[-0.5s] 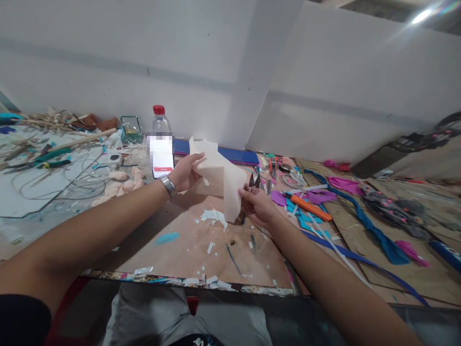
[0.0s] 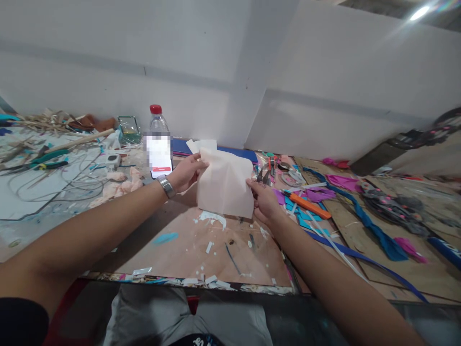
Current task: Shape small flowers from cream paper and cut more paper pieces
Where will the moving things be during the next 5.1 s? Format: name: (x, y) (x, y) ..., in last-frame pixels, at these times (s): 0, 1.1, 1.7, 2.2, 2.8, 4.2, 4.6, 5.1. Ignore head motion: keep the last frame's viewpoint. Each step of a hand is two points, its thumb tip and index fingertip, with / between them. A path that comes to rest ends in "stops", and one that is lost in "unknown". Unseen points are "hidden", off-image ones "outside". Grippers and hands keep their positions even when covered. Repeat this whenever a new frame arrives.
cream paper: (225, 184) (219, 163) (214, 156) (218, 157) (214, 156) (218, 156) (222, 157) (218, 159)
pink-handled thread snips: (260, 181) (262, 182) (215, 208) (223, 202) (215, 202) (219, 206) stops
left hand: (213, 165)/(214, 160) (207, 163)/(216, 162) (201, 152)/(210, 153) (203, 153)/(211, 153) (203, 152)/(211, 153) (205, 152)/(213, 153) (210, 150)/(216, 153) (206, 153)/(212, 154)
right hand: (244, 179)/(249, 186) (268, 168)/(246, 173) (215, 200)/(208, 209) (217, 194)/(218, 204) (213, 204)/(208, 210) (217, 198)/(212, 206) stops

